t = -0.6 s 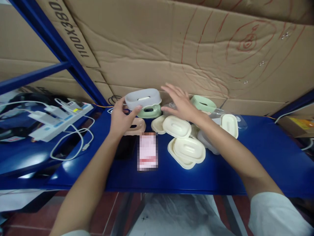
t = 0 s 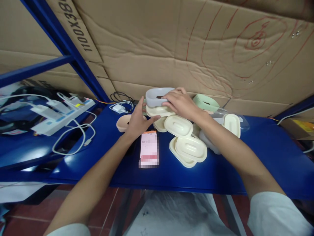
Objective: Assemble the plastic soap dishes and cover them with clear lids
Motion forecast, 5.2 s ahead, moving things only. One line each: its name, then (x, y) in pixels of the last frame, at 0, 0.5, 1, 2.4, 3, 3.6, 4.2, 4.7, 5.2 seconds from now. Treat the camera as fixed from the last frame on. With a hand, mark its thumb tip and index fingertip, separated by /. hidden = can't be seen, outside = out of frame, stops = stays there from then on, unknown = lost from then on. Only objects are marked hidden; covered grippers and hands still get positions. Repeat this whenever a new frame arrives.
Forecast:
grey soap dish shell: (159, 97) (158, 102) (153, 119) (157, 115) (151, 100) (138, 117) stops
cream drip tray: (158, 112) (152, 136) (152, 136) (152, 136) (152, 136) (154, 134) (143, 94) (147, 110) (146, 110)
cream drip tray: (191, 148) (191, 148) (192, 149) (200, 156) (200, 155) (200, 156) (200, 155) (200, 155) (196, 173)
left hand: (160, 117)/(146, 96) (155, 125)/(151, 103) (149, 131)/(147, 109) (153, 125)/(154, 117) (149, 101)/(146, 91) (157, 142)/(157, 133) (146, 108)/(147, 101) (150, 112)/(151, 109) (185, 193)/(190, 180)
right hand: (163, 103)/(162, 101) (175, 109)/(168, 101) (199, 166)/(192, 157) (209, 172)/(204, 165) (209, 172)/(203, 165) (208, 173)/(203, 164) (208, 172)/(203, 164) (209, 171)/(203, 164) (210, 193)/(200, 184)

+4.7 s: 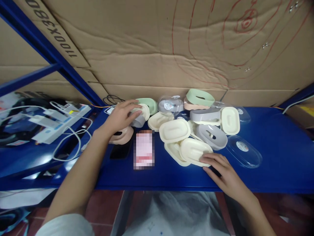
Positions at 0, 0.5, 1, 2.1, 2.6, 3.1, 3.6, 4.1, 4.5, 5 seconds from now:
cream drip tray: (196, 152) (191, 171) (182, 188) (184, 169) (184, 169) (182, 170) (182, 171) (182, 171) hidden hidden
grey soap dish shell: (211, 136) (211, 136) (215, 138) (184, 170) (184, 171) (182, 171) (182, 172) stops
clear lid with sticker: (244, 151) (244, 151) (244, 151) (244, 151) (244, 151) (244, 151) (241, 151) (199, 169) (183, 172) (184, 173)
left hand: (141, 112)/(143, 109) (179, 193)/(184, 180) (163, 203)/(169, 198) (171, 186)/(174, 179) (172, 185)/(175, 180) (173, 186)/(173, 182) (171, 186)/(173, 179) (172, 190)/(171, 169) stops
right hand: (206, 169)/(199, 162) (206, 191)/(196, 183) (219, 153)/(215, 144) (202, 186)/(192, 181) (196, 185)/(191, 181) (194, 185)/(191, 184) (230, 158)/(238, 144) (209, 184)/(203, 168) (191, 190)/(183, 176) (192, 189)/(182, 180)

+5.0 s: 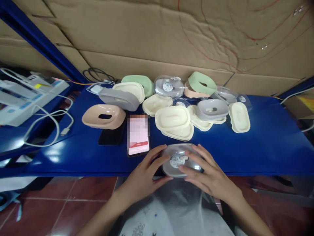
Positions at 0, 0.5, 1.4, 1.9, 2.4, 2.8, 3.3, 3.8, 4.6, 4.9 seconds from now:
grey soap dish shell: (182, 161) (185, 158) (189, 164) (274, 151) (287, 129) stops
clear lid with sticker: (182, 160) (185, 156) (189, 162) (276, 149) (289, 126) stops
cream drip tray: (179, 131) (179, 131) (179, 131) (179, 131) (180, 142) (173, 140) (179, 150) (175, 158) (182, 154) (182, 155)
grey soap dish shell: (212, 109) (212, 109) (212, 109) (212, 109) (213, 110) (211, 117) (199, 184) (191, 155) (183, 156) (183, 157)
cream drip tray: (173, 119) (173, 119) (173, 119) (173, 119) (181, 128) (179, 129) stops
left hand: (170, 175)/(170, 157) (170, 174)/(172, 155) (171, 177)/(173, 158) (179, 157)/(182, 145) (172, 155)/(180, 149) (173, 155)/(177, 149) (177, 163)/(178, 160) (175, 170)/(175, 162) (175, 170)/(179, 161) (173, 169)/(179, 160)
right hand: (190, 175)/(181, 167) (193, 171)/(185, 160) (195, 172)/(186, 162) (263, 160)/(277, 149) (215, 124)/(212, 111) (216, 132)/(209, 124) (215, 201)/(210, 196) (197, 172)/(186, 165) (208, 152)/(199, 142) (195, 121)/(190, 108)

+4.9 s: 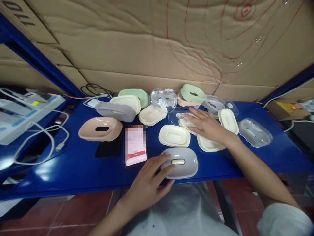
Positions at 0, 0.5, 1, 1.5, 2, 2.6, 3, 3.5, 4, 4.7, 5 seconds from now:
grey soap dish shell: (179, 163) (178, 162) (180, 163) (182, 164) (238, 147) (249, 139) stops
clear lid with sticker: (182, 118) (189, 123) (180, 161) (182, 161) (239, 144) (250, 137) stops
cream drip tray: (174, 136) (174, 136) (174, 136) (174, 136) (174, 136) (174, 136) (175, 142) (176, 158) (172, 165) (177, 156) (178, 156)
green soap dish shell: (193, 94) (193, 94) (193, 94) (193, 94) (193, 94) (193, 94) (193, 94) (192, 93) (181, 149) (176, 156) (176, 157)
left hand: (171, 177)/(175, 167) (171, 177)/(176, 165) (173, 179)/(173, 163) (171, 177)/(175, 160) (169, 177)/(174, 162) (172, 173)/(175, 154) (177, 171)/(179, 151) (170, 173)/(179, 164) (171, 174)/(174, 163) (173, 172)/(177, 162) (173, 173)/(177, 162)
right hand: (189, 128)/(184, 116) (199, 137)/(194, 121) (192, 177)/(187, 165) (191, 177)/(185, 165) (237, 161)/(253, 151) (242, 147)/(261, 135) (210, 137)/(206, 126) (194, 100)/(195, 94) (188, 165)/(180, 161) (187, 172)/(174, 168) (175, 130)/(166, 120)

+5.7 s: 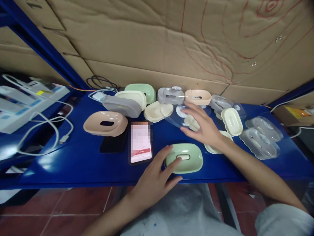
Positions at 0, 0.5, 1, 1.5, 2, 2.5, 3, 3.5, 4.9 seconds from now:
green soap dish shell: (184, 158) (184, 159) (191, 160) (256, 160) (253, 152) (249, 137) stops
clear lid with sticker: (181, 115) (186, 157) (191, 158) (258, 158) (255, 150) (248, 135) stops
cream drip tray: (219, 142) (219, 142) (219, 142) (219, 142) (219, 142) (209, 149) (190, 159) stops
peach soap dish shell: (198, 98) (198, 98) (198, 98) (198, 98) (198, 98) (198, 98) (198, 98) (206, 103) (192, 158)
left hand: (179, 175)/(180, 160) (178, 175)/(180, 159) (177, 177)/(179, 158) (176, 175)/(182, 164) (177, 176)/(183, 168) (178, 176)/(183, 166) (179, 174)/(183, 170) stops
right hand: (184, 128)/(181, 112) (198, 169)/(188, 157) (197, 173)/(194, 158) (248, 169)/(268, 158) (245, 159)/(262, 148) (208, 162)/(201, 156) (208, 114)/(204, 107) (209, 109)/(207, 104) (202, 173)/(196, 165)

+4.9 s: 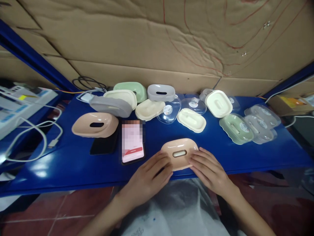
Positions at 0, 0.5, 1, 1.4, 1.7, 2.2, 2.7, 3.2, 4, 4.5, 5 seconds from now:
peach soap dish shell: (180, 154) (176, 154) (177, 157) (176, 156) (176, 156) (176, 157) (178, 156) (177, 157) (195, 149) (246, 147) (281, 146)
clear lid with sticker: (169, 109) (169, 109) (169, 109) (169, 109) (169, 109) (162, 108) (180, 154) (177, 155) (197, 146) (248, 145) (285, 144)
right hand: (194, 168)/(186, 161) (190, 168)/(183, 164) (186, 172)/(181, 166) (187, 164)/(180, 156) (183, 121)/(168, 110) (172, 116)/(161, 98) (188, 172)/(184, 148) (184, 175)/(177, 154) (201, 163)/(203, 146) unknown

